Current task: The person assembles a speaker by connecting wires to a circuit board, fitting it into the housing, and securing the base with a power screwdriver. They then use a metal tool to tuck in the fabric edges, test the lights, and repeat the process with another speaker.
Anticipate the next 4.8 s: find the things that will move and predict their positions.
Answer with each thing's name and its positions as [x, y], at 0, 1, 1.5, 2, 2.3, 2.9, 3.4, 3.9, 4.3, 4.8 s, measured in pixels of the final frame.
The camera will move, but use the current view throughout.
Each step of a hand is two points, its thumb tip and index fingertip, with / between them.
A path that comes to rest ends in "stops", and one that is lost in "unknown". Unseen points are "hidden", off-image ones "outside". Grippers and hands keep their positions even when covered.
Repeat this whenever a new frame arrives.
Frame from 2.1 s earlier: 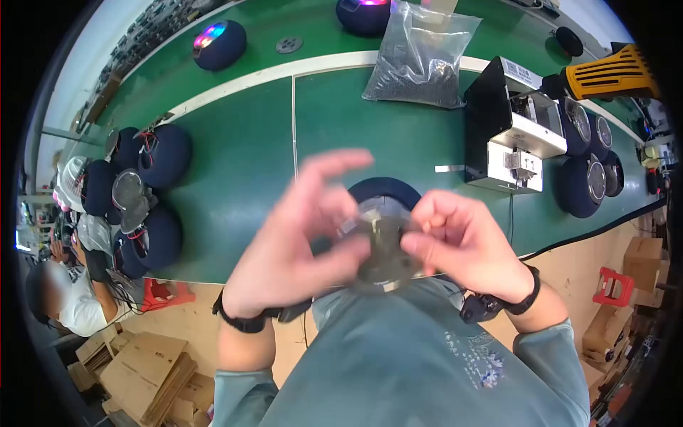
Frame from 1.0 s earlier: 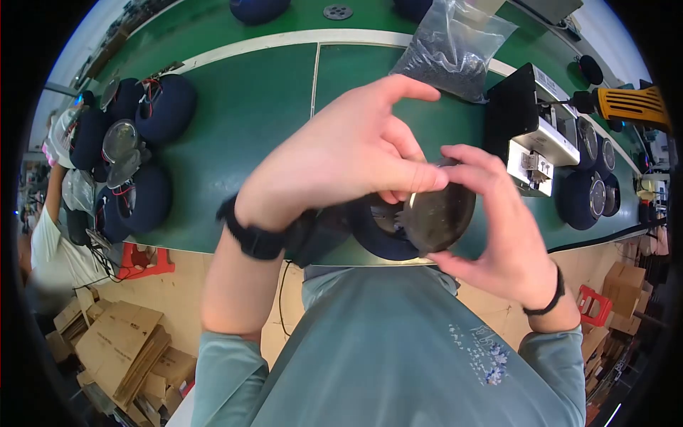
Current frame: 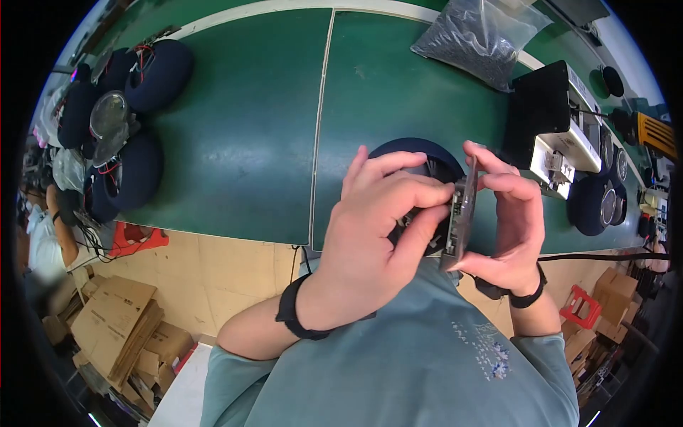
navy fabric speaker housing: [418, 187] [418, 187] [418, 187] [418, 187] [418, 187] [384, 177] [387, 176] [387, 175] [389, 172] [408, 164]
round translucent cover with circuit board: [461, 216] [437, 210] [427, 204] [427, 202] [427, 203] [414, 199] [419, 201] [418, 201] [414, 197] [419, 202]
left hand: [433, 215]/[442, 197] [364, 203]/[373, 186] [367, 226]/[368, 196] [358, 216]/[361, 196] [359, 216]/[358, 197] [355, 219]/[358, 206] [364, 225]/[358, 202] [364, 229]/[354, 206] [410, 255]/[404, 150] [411, 251]/[432, 153]
right hand: [448, 277]/[485, 178] [431, 272]/[434, 194] [428, 264]/[419, 187] [432, 261]/[418, 182] [428, 264]/[416, 186] [417, 267]/[403, 185] [416, 268]/[412, 187] [416, 268]/[408, 188] [425, 260]/[416, 163] [432, 258]/[437, 149]

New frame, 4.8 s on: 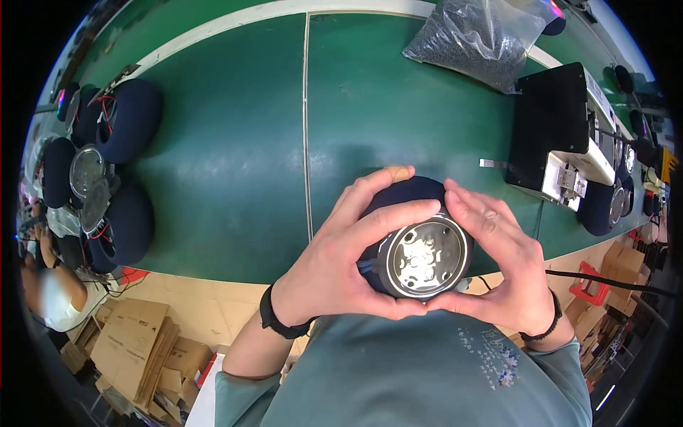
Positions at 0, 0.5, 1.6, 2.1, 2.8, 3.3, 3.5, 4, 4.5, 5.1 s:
navy fabric speaker housing: [411, 230] [413, 231] hidden [459, 241] [459, 237] [459, 238] [459, 238] [460, 237] [460, 239] [457, 242]
round translucent cover with circuit board: [424, 254] [424, 255] hidden [469, 257] [469, 257] [467, 257] [467, 258] [466, 257] [470, 257] [472, 256]
yellow power screwdriver: [666, 162] [666, 162] [667, 243] [656, 247] [637, 273] [639, 287] [636, 283] [627, 299] [659, 277] [661, 235]
right hand: [438, 303]/[443, 197] [436, 304]/[447, 196] [667, 226]/[665, 196] unknown

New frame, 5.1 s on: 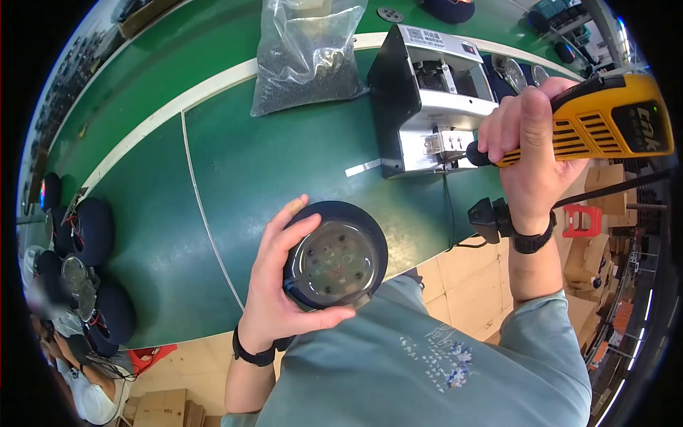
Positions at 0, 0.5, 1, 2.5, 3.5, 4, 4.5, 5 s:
navy fabric speaker housing: [335, 254] [325, 252] [317, 252] [281, 294] [307, 283] [316, 277] [310, 283] [305, 281]
round translucent cover with circuit board: [334, 263] [333, 264] [329, 264] [258, 270] [289, 250] [300, 244] stops
yellow power screwdriver: [582, 126] [579, 212] [541, 209] [546, 27] stops
metal tweezers: [366, 167] [366, 167] [366, 167] [372, 176] [467, 172] [394, 286] [403, 297] [407, 279]
left hand: [348, 312]/[316, 220] [347, 304]/[320, 225] [344, 303]/[315, 226] [302, 334]/[260, 249] [327, 320]/[297, 236] [335, 315]/[301, 232] [331, 334]/[320, 252] [331, 329]/[316, 252]
right hand: [527, 92]/[528, 93] [637, 287]/[620, 102] [327, 392]/[245, 141] [340, 216]/[336, 208] [421, 215]/[406, 210] [364, 303]/[355, 297] [358, 292]/[341, 294] [354, 277]/[345, 279]

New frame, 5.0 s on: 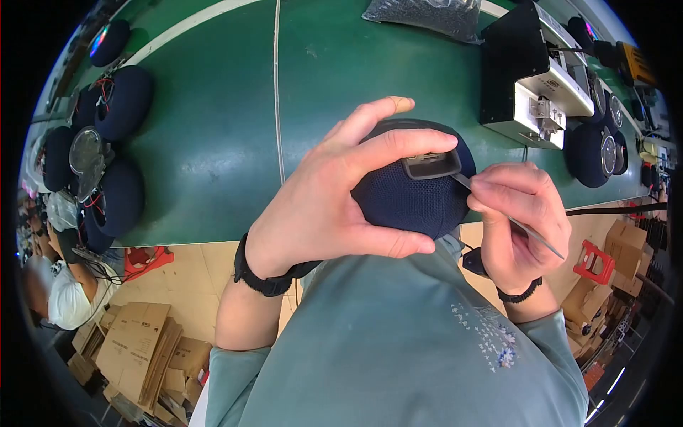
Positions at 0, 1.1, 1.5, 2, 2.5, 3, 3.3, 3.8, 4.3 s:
navy fabric speaker housing: [413, 181] [407, 141] [410, 129] [418, 135] [442, 156] [447, 156] [447, 154] [446, 151] [438, 152]
round translucent cover with circuit board: [418, 137] [412, 139] [410, 136] [413, 139] [435, 156] [440, 161] [440, 160] [442, 159] [438, 163]
yellow power screwdriver: hidden hidden hidden hidden [649, 118] [653, 178] [645, 155] [646, 151] [639, 211]
metal tweezers: [509, 217] [477, 128] [468, 110] stops
left hand: [416, 252]/[445, 149] [404, 202]/[432, 181] [417, 188]/[395, 75] [421, 199]/[412, 81] [441, 209]/[438, 101] [444, 217]/[447, 111] [445, 217]/[446, 110] [444, 214]/[448, 110] [436, 216]/[439, 112]
right hand: [470, 193]/[477, 185] [464, 121]/[469, 106] [424, 166]/[428, 86] [432, 176]/[439, 87] unknown

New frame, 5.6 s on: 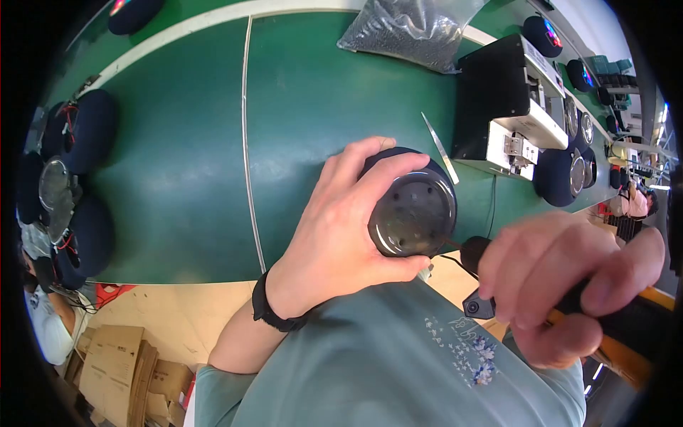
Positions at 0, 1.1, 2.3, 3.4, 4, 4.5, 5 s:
navy fabric speaker housing: [408, 202] [407, 200] [413, 198] [413, 199] [399, 219] [400, 202] [383, 206]
round translucent cover with circuit board: [414, 215] [462, 202] [415, 210] [414, 216] [439, 217] [438, 172] [409, 183]
yellow power screwdriver: [587, 299] [634, 183] [590, 263] [607, 297] [640, 117] stops
left hand: [410, 258]/[423, 164] [419, 251]/[418, 211] [418, 252]/[410, 166] [421, 258]/[404, 158] [402, 275]/[397, 155] [388, 258]/[403, 173] [375, 254]/[380, 197]
right hand: [616, 368]/[634, 272] [631, 164]/[623, 140] [646, 261]/[598, 221] [599, 374]/[618, 288] [401, 277]/[458, 191] [408, 264]/[435, 173] [474, 203]/[414, 164]

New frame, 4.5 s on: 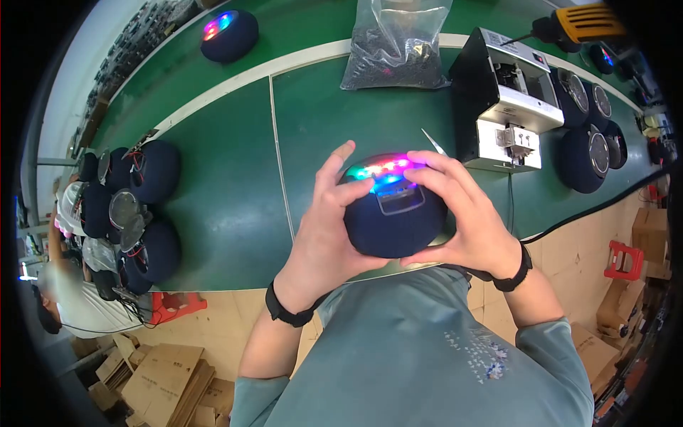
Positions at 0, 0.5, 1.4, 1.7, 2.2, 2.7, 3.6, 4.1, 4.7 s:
navy fabric speaker housing: [394, 206] [383, 212] [327, 2] outside outside outside outside hidden hidden
round translucent cover with circuit board: [385, 171] [373, 184] outside outside outside outside hidden hidden hidden
navy fabric speaker housing: [95, 210] [95, 210] [95, 210] [95, 210] [94, 210] [60, 208] [362, 200] stops
round translucent cover with circuit board: hidden hidden [63, 206] [63, 206] [75, 202] [30, 205] [344, 239] [383, 186] [365, 220]
left hand: [395, 257]/[375, 179] [386, 255]/[360, 200] [198, 227]/[175, 192] [167, 154]/[121, 151] [100, 221]/[88, 216] [85, 256]/[62, 244] [348, 268]/[315, 185] [369, 229]/[335, 153] [378, 241]/[379, 190]
right hand: [411, 261]/[405, 175] [446, 194]/[411, 174] outside/[351, 9] [254, 51]/[279, 54] [395, 248]/[385, 228] [386, 235]/[381, 193] [412, 257]/[419, 233] [433, 204]/[424, 182] [421, 257]/[390, 178]

